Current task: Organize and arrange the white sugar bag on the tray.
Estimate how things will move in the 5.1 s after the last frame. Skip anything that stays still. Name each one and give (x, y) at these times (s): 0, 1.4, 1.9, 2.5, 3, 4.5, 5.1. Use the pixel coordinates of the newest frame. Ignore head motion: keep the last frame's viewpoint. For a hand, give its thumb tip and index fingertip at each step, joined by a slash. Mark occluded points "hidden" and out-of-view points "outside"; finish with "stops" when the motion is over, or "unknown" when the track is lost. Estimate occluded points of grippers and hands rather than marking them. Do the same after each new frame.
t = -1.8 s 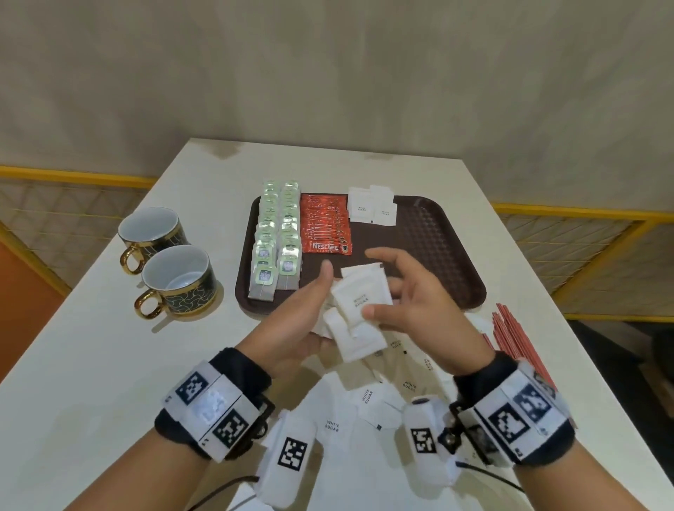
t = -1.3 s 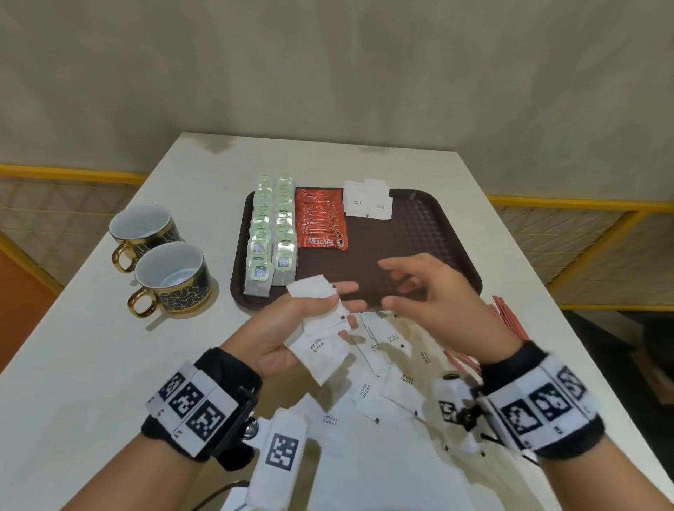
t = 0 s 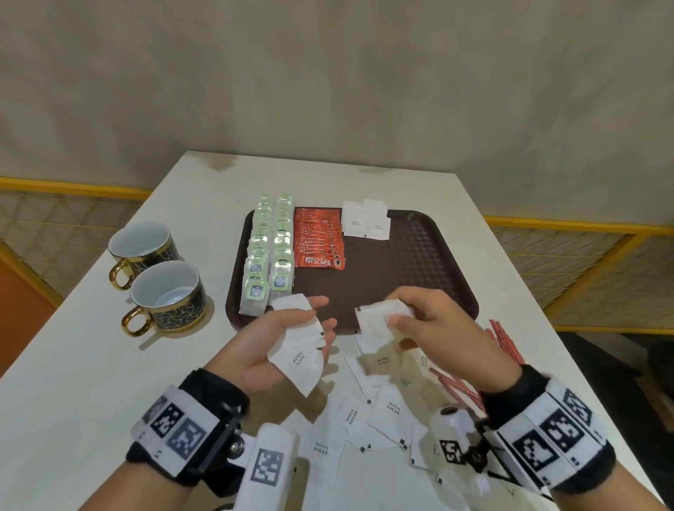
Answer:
bunch of white sugar packets: (297, 342) (302, 327) (322, 338) (315, 327) (315, 335) (317, 317) (312, 304)
few white sugar packets: (381, 319) (391, 354) (356, 304) (363, 310) (368, 301) (352, 286) (362, 219)
left hand: (322, 317)/(333, 301) (308, 293)/(325, 295) (332, 292)/(358, 300) (338, 309)/(339, 289) (343, 325)/(338, 309) (335, 291)/(340, 276) (324, 278)/(330, 269)
right hand: (389, 315)/(380, 320) (397, 358)/(404, 357) (359, 310)/(358, 305) (367, 310)/(365, 311) (375, 294)/(371, 288) (355, 280)/(362, 278) (369, 220)/(368, 212)

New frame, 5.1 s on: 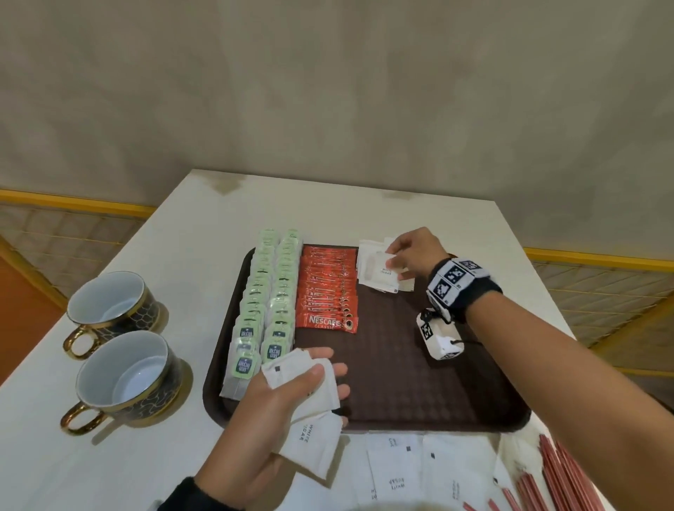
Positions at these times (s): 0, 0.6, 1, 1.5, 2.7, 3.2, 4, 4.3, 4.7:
bunch of white sugar packets: (306, 411) (329, 392) (326, 399) (320, 405) (323, 388) (332, 380) (322, 393) (324, 409) (312, 401)
few white sugar packets: (381, 268) (399, 277) (389, 275) (376, 273) (383, 275) stops
few white sugar packets: hidden hidden hidden hidden hidden hidden (392, 415) (377, 427) (405, 383)
left hand: (325, 374)/(335, 355) (351, 369)/(362, 350) (347, 371)/(356, 357) (342, 375)/(352, 362) (328, 353)/(350, 343) (341, 337)/(355, 318) (359, 368)/(363, 340) (355, 367)/(365, 369) (327, 363)/(342, 359)
right hand: (390, 268)/(389, 259) (413, 285)/(412, 271) (401, 279)/(405, 260) (379, 283)/(377, 243) (355, 270)/(361, 234) (358, 357)/(369, 320) (397, 406)/(405, 397) (384, 421)/(384, 430) (419, 381)/(415, 384)

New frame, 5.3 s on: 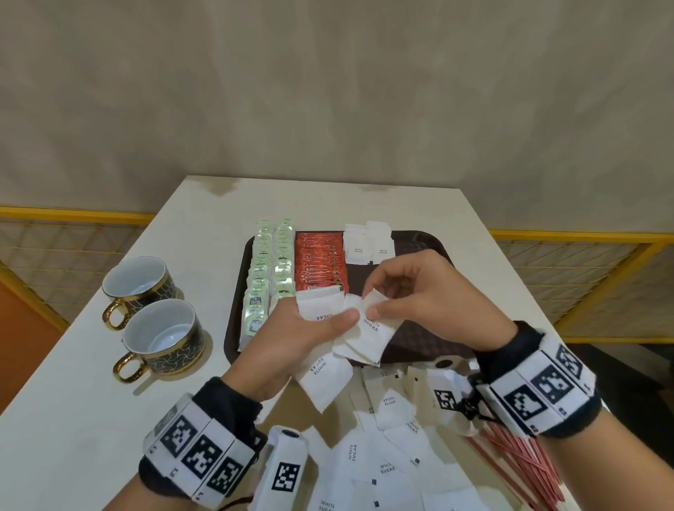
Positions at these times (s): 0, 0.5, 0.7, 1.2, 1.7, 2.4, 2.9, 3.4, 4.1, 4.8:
bunch of white sugar packets: (323, 342) (317, 335) (311, 333) (299, 331) (289, 330) (276, 334) (281, 333) (306, 275) (313, 292) (313, 298)
few white sugar packets: (371, 327) (367, 288) (376, 253) (368, 247) (370, 259) (358, 259) (356, 258) (367, 252) stops
few white sugar packets: hidden hidden hidden hidden hidden hidden hidden (330, 296) (365, 292) (368, 284)
left hand: (354, 312)/(355, 295) (337, 310)/(338, 301) (329, 307)/(332, 302) (315, 306)/(319, 299) (305, 303)/(309, 295) (292, 308)/(296, 300) (294, 304)/(298, 295) (316, 251)/(324, 246) (324, 277)/(323, 264) (317, 282)/(317, 267)
right hand: (365, 315)/(364, 301) (378, 282)/(373, 274) (386, 251)/(381, 244) (375, 243)/(377, 232) (384, 261)/(386, 245) (349, 255)/(339, 230) (359, 266)/(359, 239) (314, 279)/(323, 278) (366, 285)/(368, 277) (376, 282)/(377, 274)

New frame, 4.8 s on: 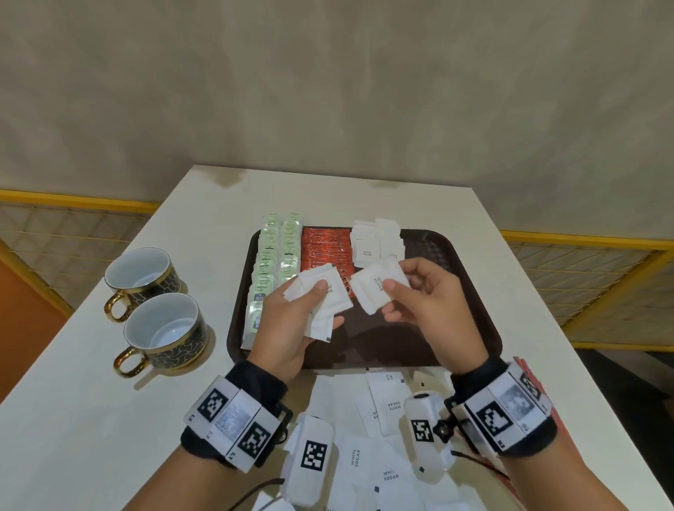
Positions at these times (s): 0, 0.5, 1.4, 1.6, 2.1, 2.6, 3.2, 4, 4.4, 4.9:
bunch of white sugar packets: (320, 298) (330, 326) (332, 325) (346, 342) (341, 329) (335, 323) (325, 322) (329, 333) (321, 299) (346, 291)
few white sugar packets: (378, 286) (368, 305) (375, 306) (376, 303) (368, 296) (382, 273) (372, 256) (382, 261) stops
left hand: (325, 281)/(325, 266) (350, 308)/(348, 287) (351, 312)/(349, 295) (362, 318)/(373, 307) (359, 307)/(358, 294) (347, 306)/(352, 295) (335, 305)/(343, 299) (338, 315)/(346, 309) (330, 292)/(340, 276) (327, 276)/(347, 270)
right hand: (386, 284)/(387, 276) (371, 296)/(371, 296) (377, 290)/(374, 290) (373, 290)/(371, 288) (377, 274)/(370, 276) (389, 270)/(389, 263) (376, 255)/(378, 242) (398, 261)/(401, 245) (394, 254)/(389, 255) (359, 289)/(361, 269)

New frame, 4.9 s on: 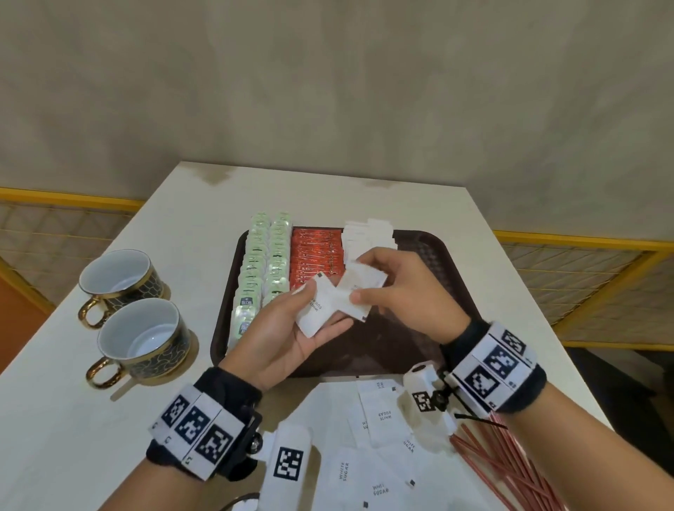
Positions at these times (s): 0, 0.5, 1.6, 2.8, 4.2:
bunch of white sugar packets: (335, 297) (334, 327) (340, 337) (372, 263) (370, 263)
left hand: (314, 281)/(336, 274) (327, 295)/(352, 291) (326, 310)/(340, 299) (335, 356)/(330, 336) (323, 371)/(325, 358)
right hand: (348, 295)/(350, 274) (338, 314)/(338, 304) (353, 324)/(351, 325) (380, 254)/(378, 249) (384, 264)/(396, 249)

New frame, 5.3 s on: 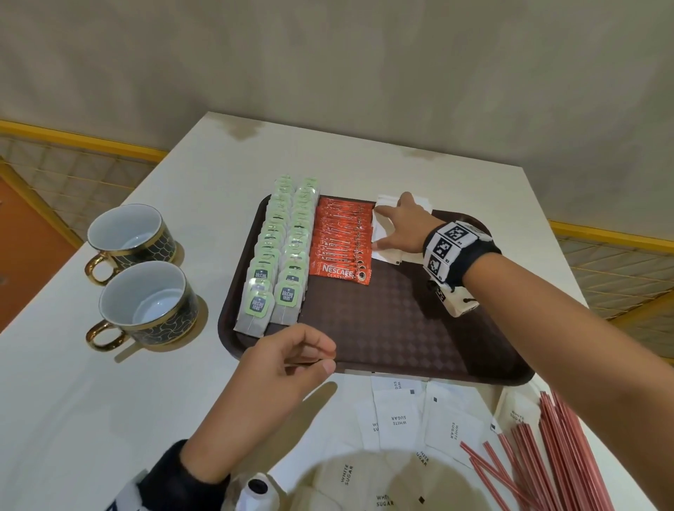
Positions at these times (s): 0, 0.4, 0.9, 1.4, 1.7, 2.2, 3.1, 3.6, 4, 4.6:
bunch of white sugar packets: (385, 248) (401, 250) stops
bunch of white sugar packets: hidden (389, 417) (389, 417) (366, 426) (358, 426) (321, 399) (322, 411) (303, 408) (284, 389) (255, 370)
few white sugar packets: hidden hidden hidden (357, 465) (357, 465) (357, 465) (357, 465) (357, 465) (333, 460) (373, 431)
left hand: (332, 362)/(336, 352) (347, 376)/(354, 364) (364, 484)/(404, 431) (356, 457)/(355, 401) (346, 467)/(333, 410) (325, 406)/(323, 394) (330, 398)/(349, 384) (306, 397)/(341, 377) (293, 367)/(331, 348) (266, 358)/(287, 323)
right hand: (369, 244)/(376, 209) (401, 243)/(410, 207) (402, 490)/(398, 420) (405, 431)/(399, 390) (392, 458)/(395, 400) (390, 461)/(371, 395) (345, 415)/(357, 382) (346, 436)/(369, 410) outside/(345, 439) (363, 464)/(366, 459)

